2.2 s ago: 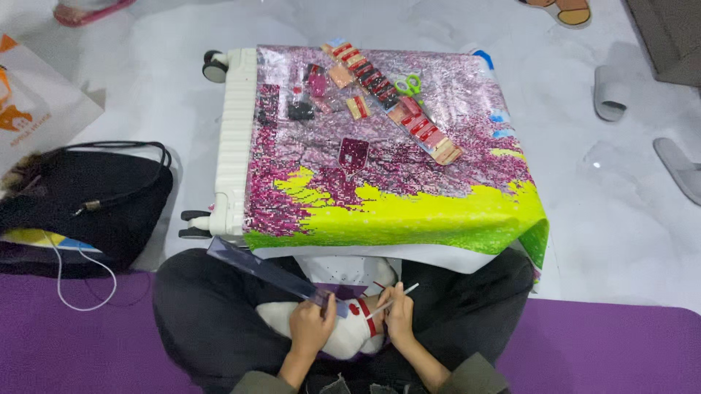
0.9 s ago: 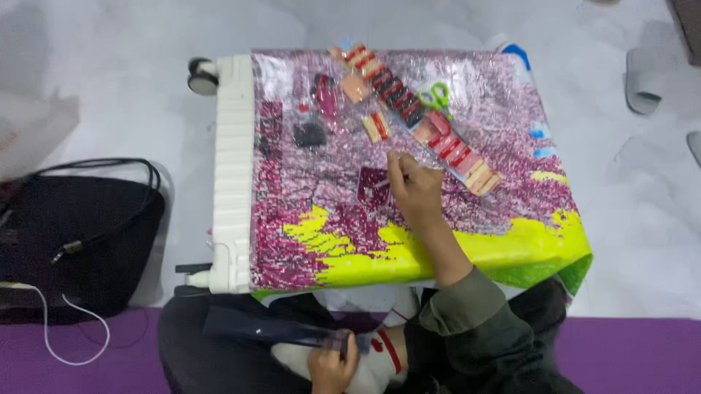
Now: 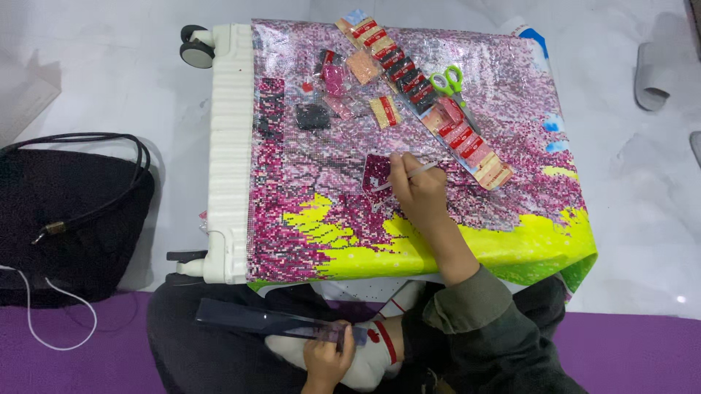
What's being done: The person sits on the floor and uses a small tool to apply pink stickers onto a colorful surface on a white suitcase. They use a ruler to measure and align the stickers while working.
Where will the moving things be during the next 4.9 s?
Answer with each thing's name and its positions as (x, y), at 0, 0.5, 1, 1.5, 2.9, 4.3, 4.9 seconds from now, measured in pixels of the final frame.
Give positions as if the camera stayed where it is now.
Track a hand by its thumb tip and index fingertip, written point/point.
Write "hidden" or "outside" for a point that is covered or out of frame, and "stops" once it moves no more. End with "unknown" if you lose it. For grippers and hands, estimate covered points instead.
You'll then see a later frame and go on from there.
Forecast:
white applicator pen: (404, 177) (405, 179) (406, 178) (421, 179) (425, 180) (409, 184) (425, 178)
right hand: (392, 159)/(395, 180) (390, 164)/(395, 182) (395, 161)/(399, 186) (417, 165)/(398, 185) (422, 160)/(412, 188) (396, 170)/(399, 192) (421, 158)/(408, 189)

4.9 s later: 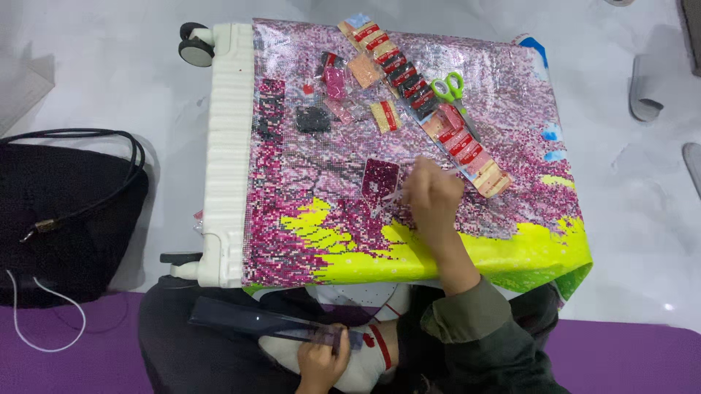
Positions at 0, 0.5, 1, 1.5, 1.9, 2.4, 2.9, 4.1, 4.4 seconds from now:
clear blue ruler: (276, 327) (260, 352) (197, 236) (255, 129) (300, 118) (308, 118) (311, 120) (276, 133) (270, 134)
white applicator pen: (425, 185) (468, 170) (457, 205) (427, 211) (424, 211) (416, 215) (427, 212) stops
left hand: (346, 333)/(342, 330) (340, 339)/(342, 329) (375, 246)/(369, 237) (381, 217)/(383, 206) (387, 214)/(386, 205) (388, 216)/(389, 208) (388, 217)/(388, 209) (381, 219)/(380, 209) (380, 218)/(380, 209)
right hand: (422, 164)/(408, 195) (486, 148)/(456, 170) (443, 176)/(426, 210) (413, 190)/(413, 220) (413, 190)/(413, 222) (405, 193)/(409, 222) (418, 189)/(414, 221) (412, 191)/(411, 223) (409, 190)/(406, 222)

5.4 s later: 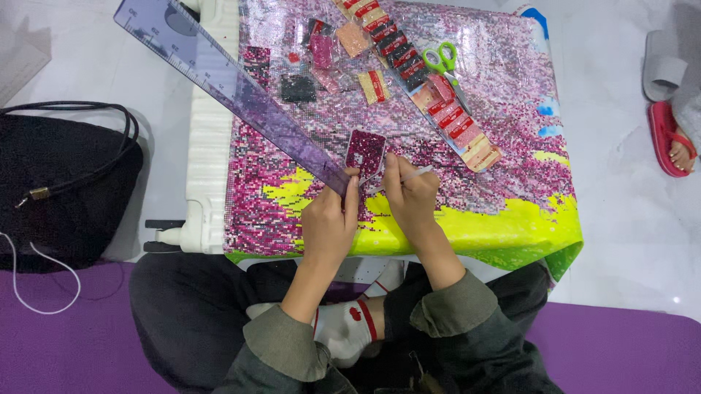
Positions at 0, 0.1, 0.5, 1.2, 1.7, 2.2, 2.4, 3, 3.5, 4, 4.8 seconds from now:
clear blue ruler: (235, 91) (235, 91) (238, 89) (240, 89) (242, 90) (239, 93) (238, 93) (237, 93) (234, 91) (233, 90) (154, 189)
white applicator pen: (404, 178) (404, 178) (403, 174) (403, 172) (405, 179) (405, 181) (401, 184) (400, 184) (399, 183) (400, 176) (419, 179)
left hand: (355, 182)/(358, 172) (355, 182)/(358, 172) (355, 182)/(358, 172) (355, 182)/(358, 174) (354, 185)/(356, 175) (355, 183)/(358, 174) (355, 182)/(357, 172) (352, 187)/(355, 178) (352, 184)/(355, 174) (353, 184)/(355, 174) (356, 245)/(363, 241)
right hand: (389, 156)/(387, 189) (389, 157)/(385, 188) (388, 157)/(384, 187) (391, 156)/(384, 185) (394, 157)/(388, 188) (393, 159)/(387, 191) (390, 160)/(385, 190) (388, 159)/(385, 188) (384, 160)/(380, 187) (387, 157)/(381, 187) (400, 157)/(394, 172)

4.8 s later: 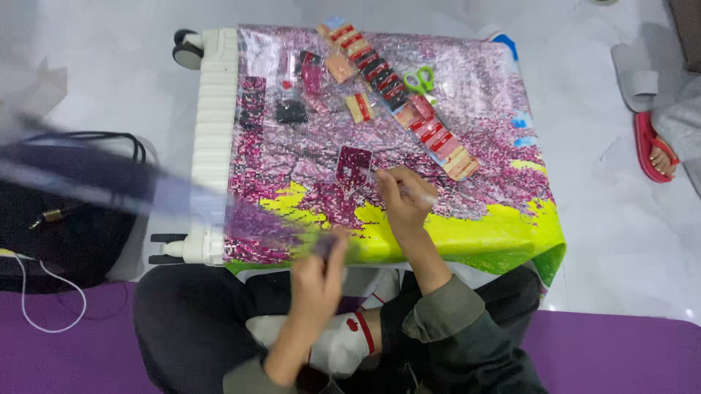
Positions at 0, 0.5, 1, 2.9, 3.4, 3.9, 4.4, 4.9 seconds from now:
clear blue ruler: (164, 199) (404, 340) (526, 364) (392, 268) (410, 298) (418, 300) (375, 277) (364, 292)
white applicator pen: (402, 186) (429, 380) (530, 367) (415, 307) (433, 338) (434, 351) (390, 315) (404, 331)
left hand: (346, 247)/(353, 244) (402, 382)/(393, 349) (405, 376)/(408, 366) unknown
right hand: (384, 167)/(379, 180) (429, 351)/(393, 322) (542, 385)/(506, 346) (400, 305)/(413, 280) (414, 331)/(430, 309) (417, 340)/(429, 318) (375, 315)/(380, 287) (391, 323)/(386, 294)

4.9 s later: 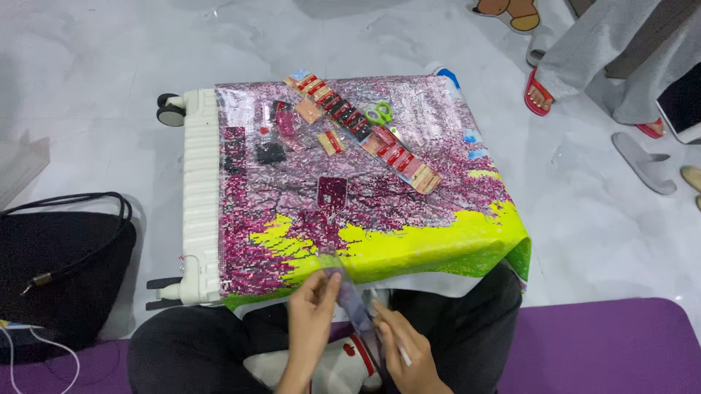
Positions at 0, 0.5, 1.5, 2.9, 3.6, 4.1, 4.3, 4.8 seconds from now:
clear blue ruler: (354, 306) (371, 284) (392, 276) (359, 274) (365, 283) stops
white applicator pen: (394, 336) (423, 335) (444, 322) (411, 314) (421, 332) (420, 329) stops
left hand: (336, 278)/(341, 287) (334, 243)/(323, 249) (335, 209)/(306, 175) (338, 247)/(335, 239) (341, 254)/(336, 241) (340, 247)/(336, 236) (339, 244)/(336, 234) (338, 246)/(335, 241)
right hand: (382, 331)/(374, 305) (394, 336)/(393, 307) (410, 327)/(413, 297) (376, 325)/(380, 289) (388, 341)/(390, 307) (387, 335)/(390, 301) (388, 333)/(390, 300) (389, 342)/(392, 301)

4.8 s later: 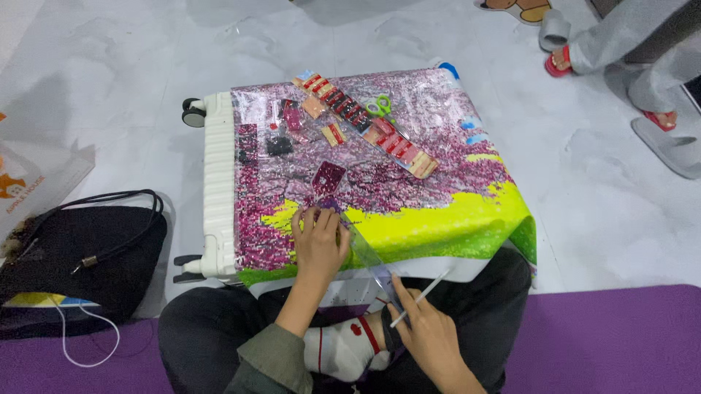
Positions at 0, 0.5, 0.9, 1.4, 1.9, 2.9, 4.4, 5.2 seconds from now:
clear blue ruler: (367, 254) (368, 261) (367, 262) (287, 328) (223, 292) (236, 292) stops
white applicator pen: (419, 298) (419, 310) (429, 318) (412, 276) (381, 171) (362, 180) stops
left hand: (340, 224)/(338, 220) (341, 225)/(334, 222) (334, 246)/(324, 221) (301, 315)/(329, 314) (302, 294)/(303, 274) (311, 296)/(312, 276) stops
right hand: (389, 313)/(392, 275) (392, 319)/(396, 285) (395, 321)/(400, 295) (410, 280)/(383, 254) (363, 158)/(361, 182) (351, 165)/(355, 191) stops

